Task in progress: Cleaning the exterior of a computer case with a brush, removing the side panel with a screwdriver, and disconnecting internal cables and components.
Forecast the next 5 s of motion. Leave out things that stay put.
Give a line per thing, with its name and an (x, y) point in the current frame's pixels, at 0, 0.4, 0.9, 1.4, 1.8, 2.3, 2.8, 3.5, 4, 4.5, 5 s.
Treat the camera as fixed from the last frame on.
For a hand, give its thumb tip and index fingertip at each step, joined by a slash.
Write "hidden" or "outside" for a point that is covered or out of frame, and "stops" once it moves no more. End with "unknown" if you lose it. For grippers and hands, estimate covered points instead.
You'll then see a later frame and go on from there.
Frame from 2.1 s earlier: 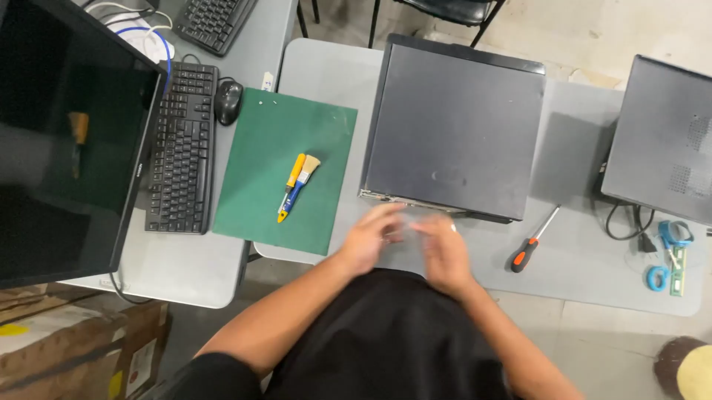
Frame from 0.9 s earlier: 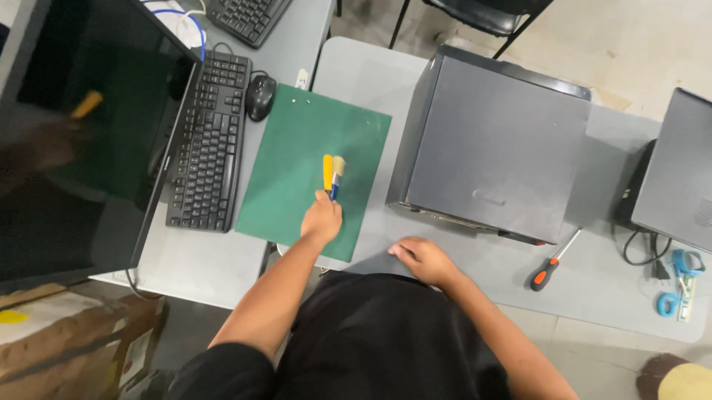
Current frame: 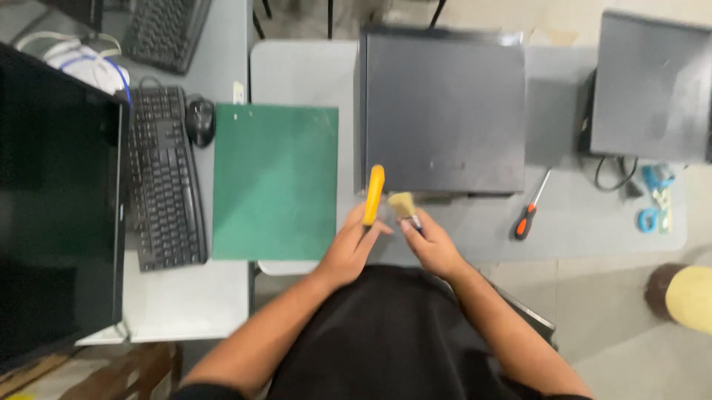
blue-handled paintbrush: (415, 222) (437, 224) (498, 229) (469, 235) (364, 239) (437, 228) (541, 238) (549, 230) (647, 159) (477, 101) (441, 164)
yellow-handled screwdriver: (370, 216) (423, 181) (422, 150) (407, 144) (401, 144) (406, 145) (424, 163) (426, 158) (412, 154) (407, 154) (405, 151)
left hand: (379, 224)/(392, 229) (418, 192)/(438, 195) (407, 158)/(413, 150) (399, 153)/(409, 143) (395, 155)/(406, 146) (397, 156)/(406, 148) (398, 170)/(408, 148) (398, 169)/(405, 143) (386, 166)/(393, 140) stops
right hand: (405, 222)/(399, 223) (443, 238)/(426, 239) (486, 245)/(487, 237) (458, 250)/(461, 247) (373, 252)/(376, 253) (439, 246)/(436, 236) (529, 252)/(524, 247) (533, 244)/(539, 229) (629, 180)/(620, 165) (479, 111)/(472, 105) (439, 193)/(429, 178)

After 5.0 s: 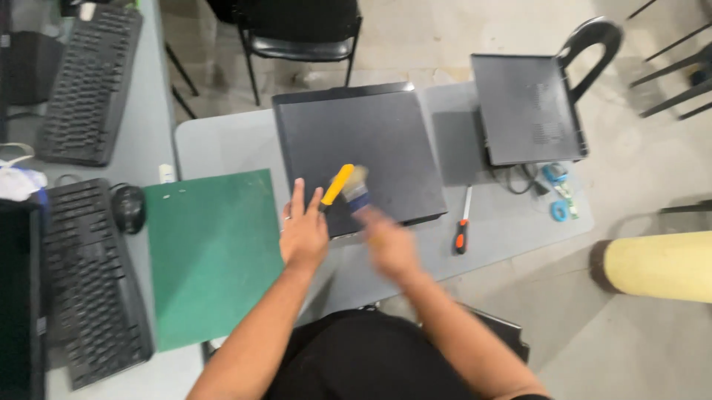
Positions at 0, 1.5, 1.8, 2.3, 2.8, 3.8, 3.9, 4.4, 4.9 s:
blue-handled paintbrush: (362, 204) (374, 262) (341, 262) (299, 290) (458, 264) (291, 292) (293, 287) (437, 255) (420, 251)
right hand: (369, 229)/(358, 218) (388, 274)/(379, 259) (355, 286)/(346, 271) (310, 310)/(302, 292) (455, 281)/(463, 270) (308, 316)/(304, 307) (309, 310)/(304, 300) (430, 271)/(443, 261) (422, 266)/(425, 252)

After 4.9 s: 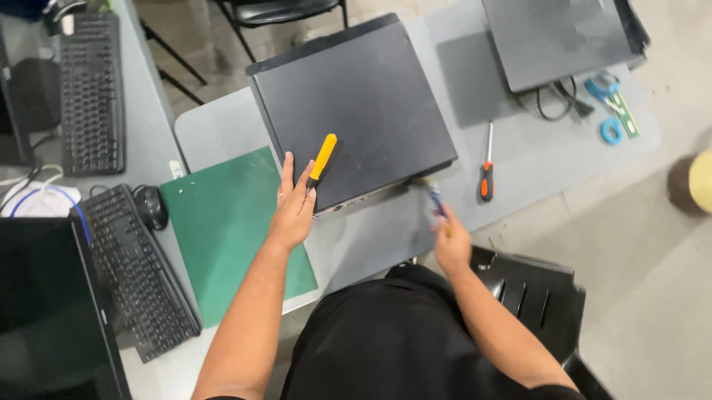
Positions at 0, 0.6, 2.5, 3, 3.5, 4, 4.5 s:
blue-handled paintbrush: (438, 204) (445, 201) (434, 207) (436, 206) (438, 211) (466, 202) (436, 204)
yellow-handled screwdriver: (316, 174) (265, 239) (240, 219) stops
left hand: (310, 191)/(313, 161) (279, 246)/(285, 250) unknown
right hand: (442, 220)/(444, 204) (447, 220)/(447, 209) (438, 231)/(435, 228) (447, 230)/(442, 227) (450, 229)/(445, 227) (468, 226)/(461, 218) (445, 225)/(437, 220)

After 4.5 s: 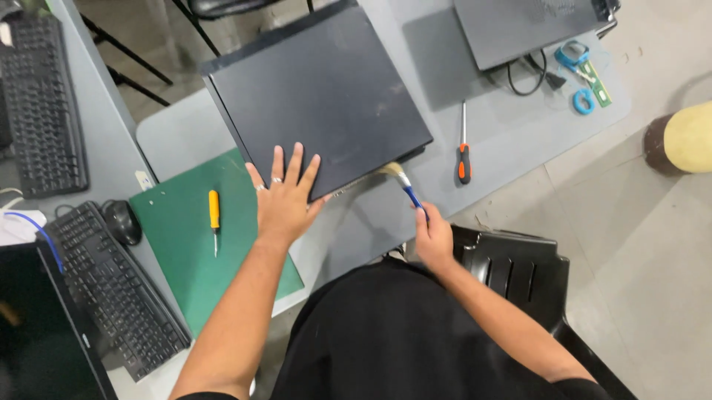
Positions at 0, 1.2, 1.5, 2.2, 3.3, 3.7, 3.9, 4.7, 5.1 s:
blue-handled paintbrush: (409, 191) (400, 198) (443, 182) (387, 200) (406, 197) (324, 244) (418, 200) (390, 209) (367, 212)
right hand: (420, 212)/(413, 208) (401, 224)/(396, 225) (432, 205)/(429, 206) (398, 218)/(399, 216) (409, 215)/(408, 218) (342, 250)/(347, 248) (396, 226)/(405, 222) (381, 233)/(385, 230) (371, 239)/(376, 238)

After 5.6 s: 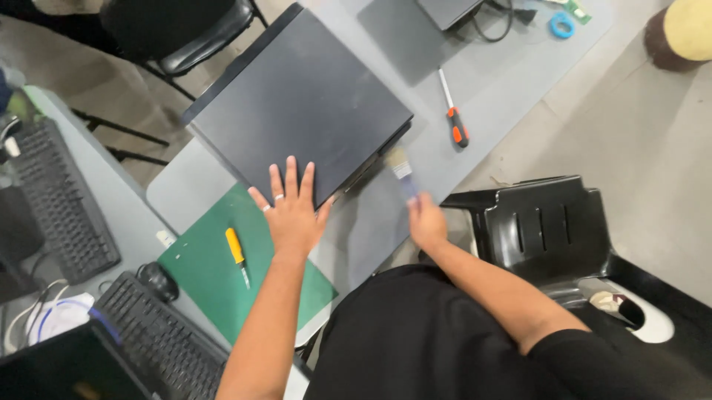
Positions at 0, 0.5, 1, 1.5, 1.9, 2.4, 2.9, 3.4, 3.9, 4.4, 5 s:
blue-handled paintbrush: (407, 184) (457, 144) (419, 160) (422, 152) (422, 155) (424, 150) (424, 146) (422, 145) (422, 147) (420, 147) (427, 140)
left hand: (332, 201)/(310, 167) (332, 201)/(311, 163) (332, 200)/(311, 163) (351, 186)/(315, 150) (350, 186)/(319, 147) (354, 180)/(321, 143) (354, 170)/(324, 144) (290, 174)/(272, 169) (298, 168)/(261, 165) (297, 171)/(260, 165) (296, 174)/(260, 169)
right hand: (407, 209)/(411, 211) (448, 173)/(451, 176) (423, 184)/(427, 184) (432, 168)/(434, 164) (432, 169)/(434, 169) (435, 158)/(442, 167) (435, 152)/(435, 152) (436, 151)/(432, 147) (436, 154)/(427, 146) (434, 154)/(426, 147) (439, 149)/(433, 143)

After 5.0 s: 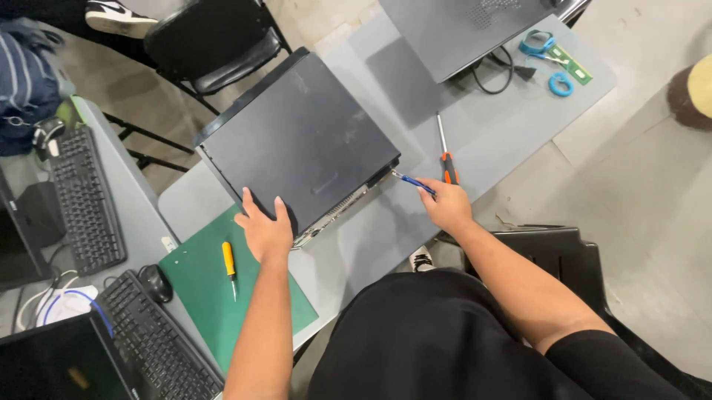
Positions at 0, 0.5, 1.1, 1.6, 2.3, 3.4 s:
right hand: (421, 190)/(417, 183) (418, 194)/(416, 184) (416, 197)/(414, 192) (420, 192)/(420, 188) (428, 185)/(427, 183) (422, 199)/(423, 202)

